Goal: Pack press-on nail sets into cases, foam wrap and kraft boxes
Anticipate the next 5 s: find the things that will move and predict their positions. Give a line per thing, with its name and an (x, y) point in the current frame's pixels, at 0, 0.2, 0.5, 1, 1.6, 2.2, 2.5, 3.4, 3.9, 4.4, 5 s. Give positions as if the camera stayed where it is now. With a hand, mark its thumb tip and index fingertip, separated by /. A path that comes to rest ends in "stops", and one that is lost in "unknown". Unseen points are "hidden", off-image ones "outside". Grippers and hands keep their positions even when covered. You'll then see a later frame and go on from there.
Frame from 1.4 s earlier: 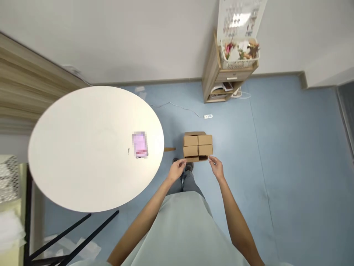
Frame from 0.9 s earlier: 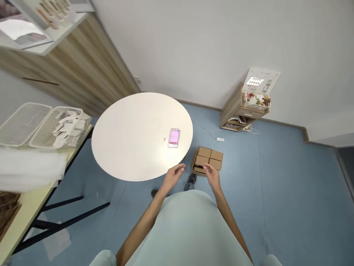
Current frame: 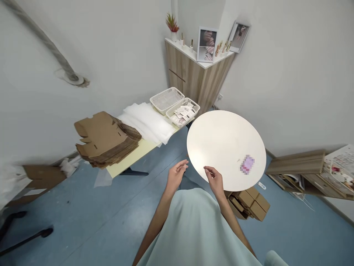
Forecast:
press-on nail card: hidden hidden hidden hidden (179, 109) (180, 101) (196, 112) (220, 134) (211, 130) (204, 123) (203, 121)
left hand: (186, 164)/(187, 160) (177, 149)/(178, 148) (173, 128)/(173, 130) (176, 112)/(175, 113) (180, 112)/(179, 112) (180, 101)/(180, 104) (193, 109)/(191, 115) (217, 135)/(214, 137) (206, 127)/(204, 126) (200, 117)/(204, 128) (202, 126)/(200, 121)
right hand: (206, 169)/(203, 168) (197, 154)/(195, 154) (194, 132)/(192, 134) (201, 123)/(199, 125) (196, 127)/(195, 131) (196, 127)/(195, 131) (203, 120)/(201, 123) (228, 132)/(225, 135) (219, 128)/(216, 132) (212, 119)/(209, 124) (208, 117)/(206, 123)

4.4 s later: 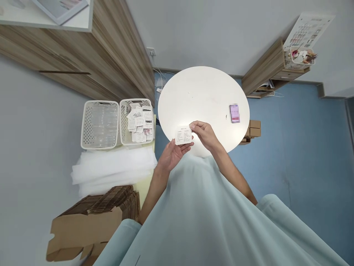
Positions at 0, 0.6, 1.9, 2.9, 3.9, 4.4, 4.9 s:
press-on nail card: (184, 134) (180, 131) (189, 133) (200, 137) (198, 138) (179, 141) (180, 141)
left hand: (175, 137)/(187, 136) (183, 137)/(174, 128) (181, 132)/(184, 137) (204, 137)/(199, 134) (200, 138)/(194, 136) (171, 144)/(169, 142) (131, 142)/(131, 139)
right hand: (190, 125)/(189, 130) (183, 127)/(185, 130) (199, 131)/(198, 135) (204, 139)/(202, 134) (201, 143)/(198, 127) (180, 145)/(172, 132) (173, 145)/(169, 130)

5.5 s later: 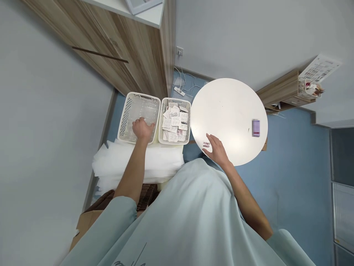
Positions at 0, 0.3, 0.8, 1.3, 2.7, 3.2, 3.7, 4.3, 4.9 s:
clear plastic hinged case: hidden (145, 123) (144, 125) (199, 134) (245, 149) (251, 153) (245, 150) (235, 147) (214, 151)
left hand: (154, 124)/(144, 119) (154, 123)/(144, 119) (154, 127)/(139, 120) (202, 140)/(188, 128) (252, 156)/(232, 135) (259, 162)/(241, 137) (247, 156)/(231, 137) (233, 153)/(221, 134) (215, 155)/(198, 142)
right hand: (204, 148)/(205, 133) (204, 149)/(205, 135) (205, 148)/(206, 133) (218, 139)/(215, 127) (250, 158)/(241, 144) (259, 164)/(247, 146) (260, 145)/(244, 141) (243, 140)/(235, 142) (214, 142)/(214, 140)

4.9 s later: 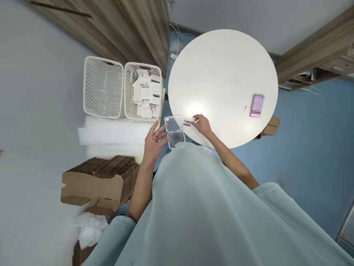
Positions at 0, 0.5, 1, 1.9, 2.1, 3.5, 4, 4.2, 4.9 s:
press-on nail card: (188, 123) (187, 123) (203, 117) (197, 138) (196, 138) (194, 144) (194, 144) (195, 143) (198, 133)
clear plastic hinged case: (175, 132) (163, 138) (180, 128) (197, 129) (197, 129) (194, 135) (195, 136) (195, 139) (198, 133)
left hand: (171, 137)/(159, 120) (158, 143)/(145, 130) (175, 133)/(165, 113) (192, 133)/(185, 110) (191, 134)/(184, 110) (188, 139)/(183, 118) (189, 138)/(185, 120) (186, 136)/(184, 120) (190, 139)/(186, 124)
right hand: (190, 121)/(192, 119) (189, 126)/(190, 120) (206, 120)/(209, 118) (201, 136)/(200, 132) (200, 137)/(198, 133) (201, 137)/(200, 124) (202, 137)/(201, 124) (205, 136)/(200, 128) (204, 137)/(201, 128)

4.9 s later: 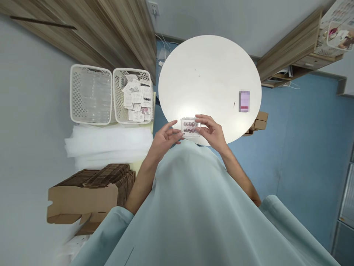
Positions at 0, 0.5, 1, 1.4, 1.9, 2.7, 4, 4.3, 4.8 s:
press-on nail card: (190, 127) (182, 124) (180, 122) stops
clear plastic hinged case: (190, 127) (182, 124) (180, 122) stops
white foam wrap sheet: (109, 141) (109, 141) (109, 141) (109, 141) (109, 141) (100, 142) (106, 146) (152, 130) (198, 119)
left hand: (183, 133)/(178, 120) (178, 128)/(173, 122) (177, 125)/(174, 124) (177, 128)/(176, 126) (153, 139)/(153, 133) (102, 172)/(101, 165) (89, 150)/(107, 141) (141, 123)/(140, 114) (197, 124)/(194, 111)
right hand: (196, 128)/(193, 121) (189, 129)/(190, 120) (183, 126)/(186, 123) (183, 129)/(184, 126) (169, 128)/(170, 126) (120, 141)/(118, 137) (98, 143)/(113, 139) (155, 135)/(163, 133) (207, 112)/(207, 114)

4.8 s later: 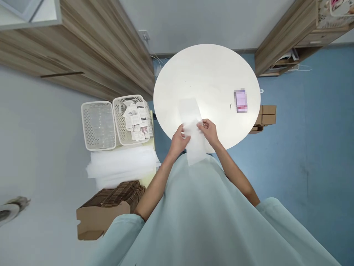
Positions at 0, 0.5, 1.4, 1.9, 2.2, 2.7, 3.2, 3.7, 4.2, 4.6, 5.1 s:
press-on nail card: (178, 135) (178, 135) (178, 135) (178, 135) (178, 135) (178, 135) (181, 136) (197, 133) stops
clear plastic hinged case: (178, 135) (178, 135) (178, 135) (178, 135) (178, 135) (178, 135) (181, 136) (197, 133) stops
white foam wrap sheet: (192, 130) (200, 126) (203, 123) (200, 122) (197, 124) (194, 124) (199, 122) (199, 122) (200, 120) (197, 119) (195, 121)
left hand: (190, 136)/(187, 124) (195, 122)/(194, 124) (201, 121)/(199, 124) (200, 124)/(201, 125) (194, 125)/(193, 126) (180, 128)/(179, 125) (179, 142)/(179, 130) (193, 137)/(198, 128) (193, 138)/(197, 130) (193, 137)/(192, 128) (192, 134)/(191, 135)
right hand: (197, 123)/(199, 124) (204, 122)/(206, 125) (207, 120)/(209, 123) (206, 119)/(199, 125) (205, 121)/(200, 126) (206, 125)/(203, 122) (210, 121)/(206, 120) (211, 120)/(211, 117) (212, 136)/(212, 139) (198, 136)/(198, 139) (190, 138)/(191, 140)

